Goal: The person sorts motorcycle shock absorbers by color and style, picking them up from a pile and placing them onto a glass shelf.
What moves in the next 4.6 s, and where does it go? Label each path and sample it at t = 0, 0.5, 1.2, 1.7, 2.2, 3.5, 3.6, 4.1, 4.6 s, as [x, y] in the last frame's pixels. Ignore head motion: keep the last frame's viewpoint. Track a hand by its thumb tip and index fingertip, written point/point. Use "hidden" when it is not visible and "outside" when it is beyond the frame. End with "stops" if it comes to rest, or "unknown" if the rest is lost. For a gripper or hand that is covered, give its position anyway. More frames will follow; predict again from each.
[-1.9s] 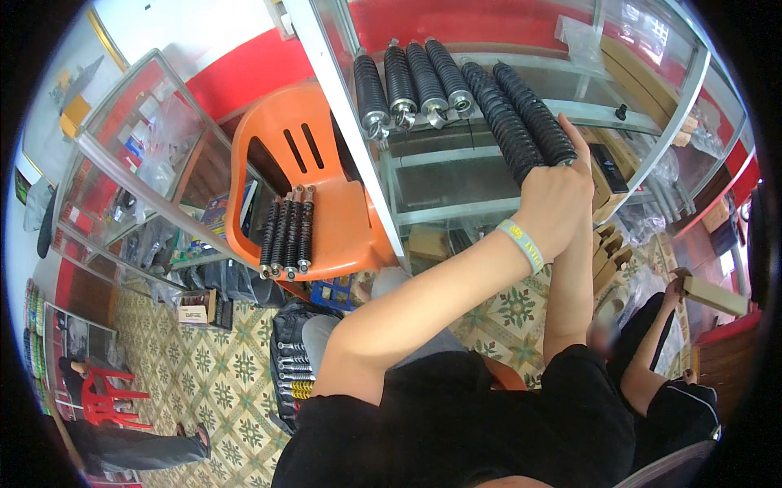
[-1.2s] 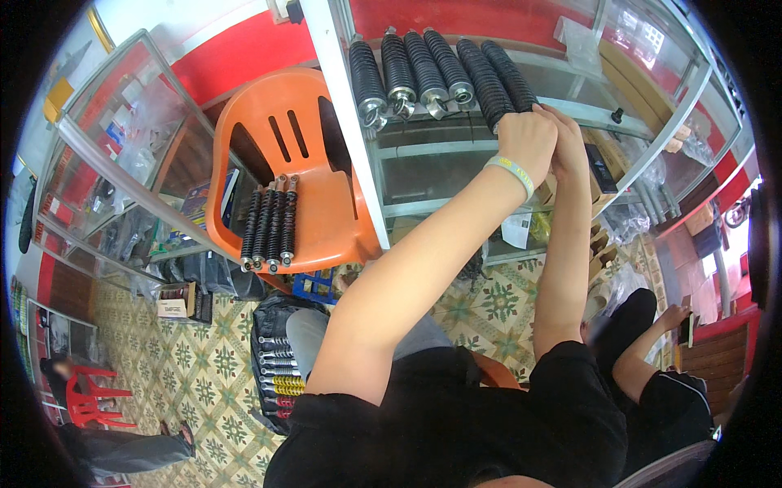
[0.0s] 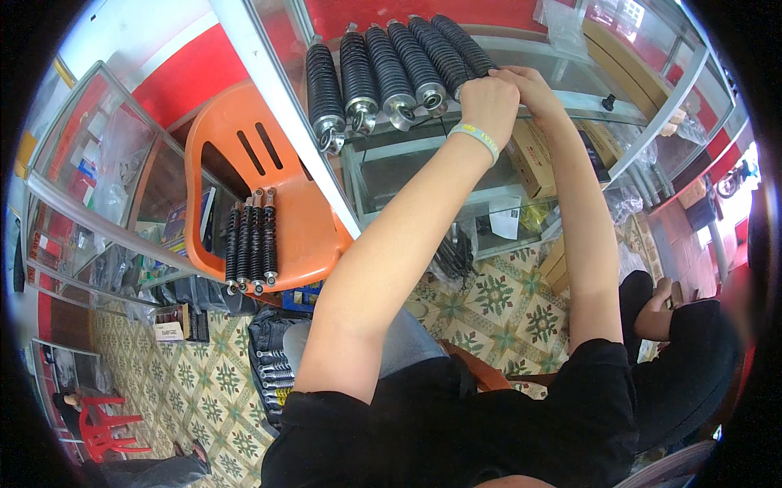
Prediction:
pair of black and chrome shock absorbers with wide coils: [264, 239] [264, 239] [267, 233] [268, 230] [276, 239] [292, 276] [293, 276] [299, 273] [298, 271]
left hand: [506, 103]/[501, 95] [363, 263]/[352, 246] [295, 265]/[267, 254] [291, 265]/[268, 257] [306, 272]/[280, 267] [313, 287]/[276, 287] [312, 286]/[279, 288] [322, 273]/[284, 282] [321, 272]/[292, 258]
right hand: [492, 70]/[487, 78] [506, 166]/[498, 157] [355, 324]/[351, 328] [354, 323]/[351, 328] [353, 322]/[350, 328] [321, 282]/[309, 289] [319, 285]/[309, 290] [324, 277]/[311, 286] [322, 283]/[313, 290]

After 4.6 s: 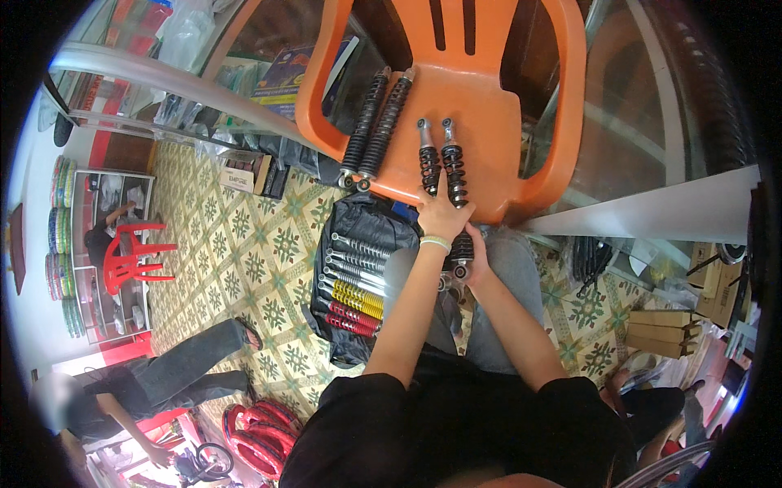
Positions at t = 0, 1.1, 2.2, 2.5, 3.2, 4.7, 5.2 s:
pair of black and chrome shock absorbers with wide coils: [445, 195] [651, 390] hidden hidden hidden hidden hidden
left hand: [471, 209]/[441, 171] [600, 439]/[631, 415] unknown
right hand: [466, 223]/[451, 226] [541, 438]/[572, 386] unknown

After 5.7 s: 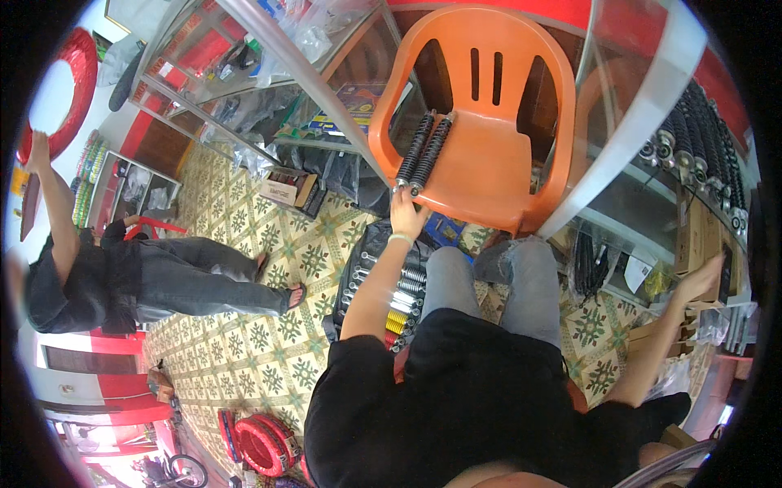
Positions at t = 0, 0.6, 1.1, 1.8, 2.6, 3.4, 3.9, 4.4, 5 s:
pair of long black shock absorbers: [424, 151] [425, 151] [451, 170] [467, 218] [479, 243] [703, 347] [741, 312] [749, 278] [748, 255]
left hand: [425, 203]/[410, 185] [429, 196]/[415, 169] [456, 217]/[444, 188] [477, 275]/[462, 243] [501, 322]/[464, 286] [619, 410]/[664, 344] [694, 369]/[725, 353] [721, 343]/[743, 324] [726, 326]/[744, 305]
right hand: [709, 260]/[718, 252] [519, 294]/[524, 281] [516, 293]/[520, 279] [487, 227]/[466, 230] [486, 269]/[460, 253] [702, 354]/[700, 304] [749, 292]/[734, 266] [751, 259]/[737, 233] [751, 254]/[741, 237]

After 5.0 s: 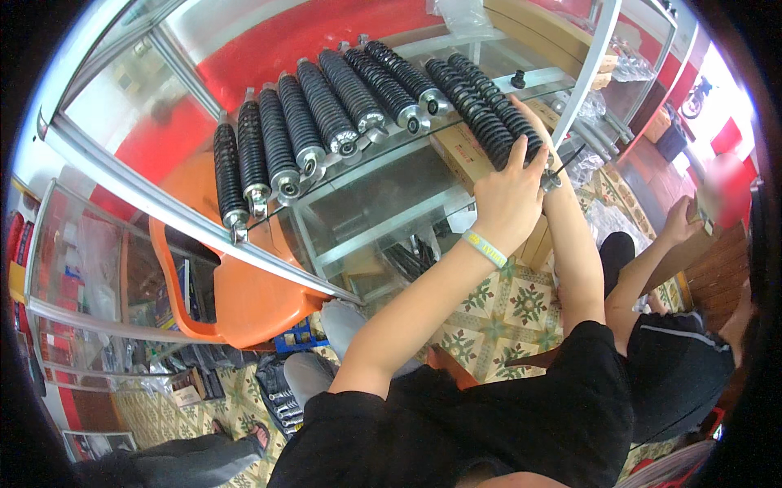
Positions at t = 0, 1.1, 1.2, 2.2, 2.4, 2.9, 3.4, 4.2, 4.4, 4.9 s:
pair of long black shock absorbers: [486, 112] [427, 60] stops
left hand: [541, 192]/[543, 148] [484, 103]/[466, 86] [481, 101]/[465, 83] [345, 330]/[345, 324] [335, 368]/[333, 366] [343, 349]/[339, 348] [344, 358]/[342, 356] [336, 358]/[333, 354] [318, 392]/[314, 392] [333, 421]/[329, 419]
right hand: [513, 95]/[483, 101] [462, 65]/[456, 63] [458, 62]/[453, 60] [521, 78]/[522, 81] [524, 77]/[525, 69] [527, 82]/[535, 76] [382, 109]/[401, 92] [400, 101]/[406, 77] [404, 247]/[405, 222] [433, 423]/[430, 418]

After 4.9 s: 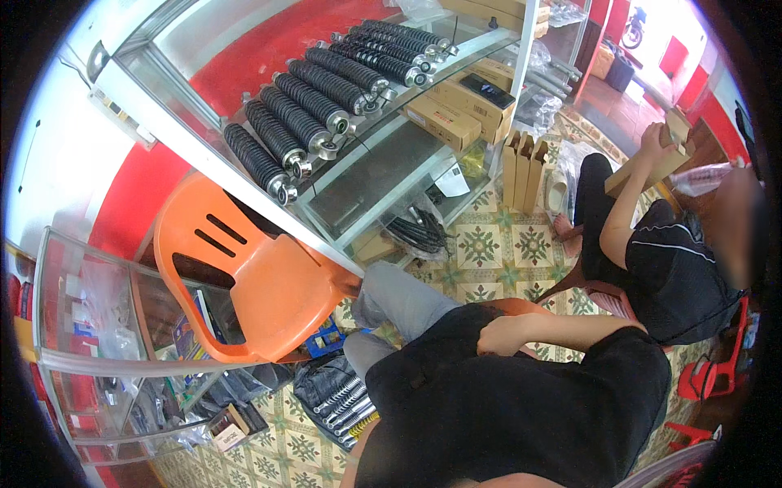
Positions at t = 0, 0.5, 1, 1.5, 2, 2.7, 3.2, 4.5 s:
left hand: [396, 395]/[390, 396] [387, 386]/[384, 386] [379, 413]/[379, 412] [392, 392]/[385, 391] [359, 362]/[357, 369] [406, 350]/[397, 358] [390, 354]/[386, 360] [407, 341]/[404, 344]
right hand: [496, 354]/[491, 352] [467, 352]/[468, 347] [458, 368]/[460, 366] [450, 321]/[449, 304] [426, 297]/[429, 294] [405, 319]/[408, 311] [403, 330]/[407, 322] [410, 314]/[415, 309]

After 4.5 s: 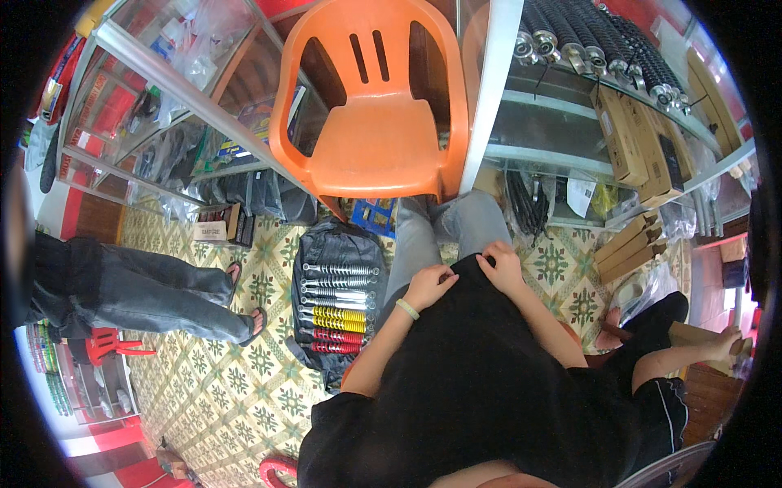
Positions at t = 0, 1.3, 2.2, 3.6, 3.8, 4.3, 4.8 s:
left hand: [456, 277]/[449, 277] [427, 254]/[429, 258] [430, 255]/[431, 258] [420, 247]/[422, 252] [418, 248]/[422, 252] [423, 249]/[425, 253] [426, 251]/[428, 254]
right hand: [481, 257]/[488, 257] [435, 267]/[440, 262] [522, 29]/[534, 16] [505, 44]/[518, 16] [527, 14]/[534, 6] [548, 13]/[557, 25] [572, 19]/[582, 32]

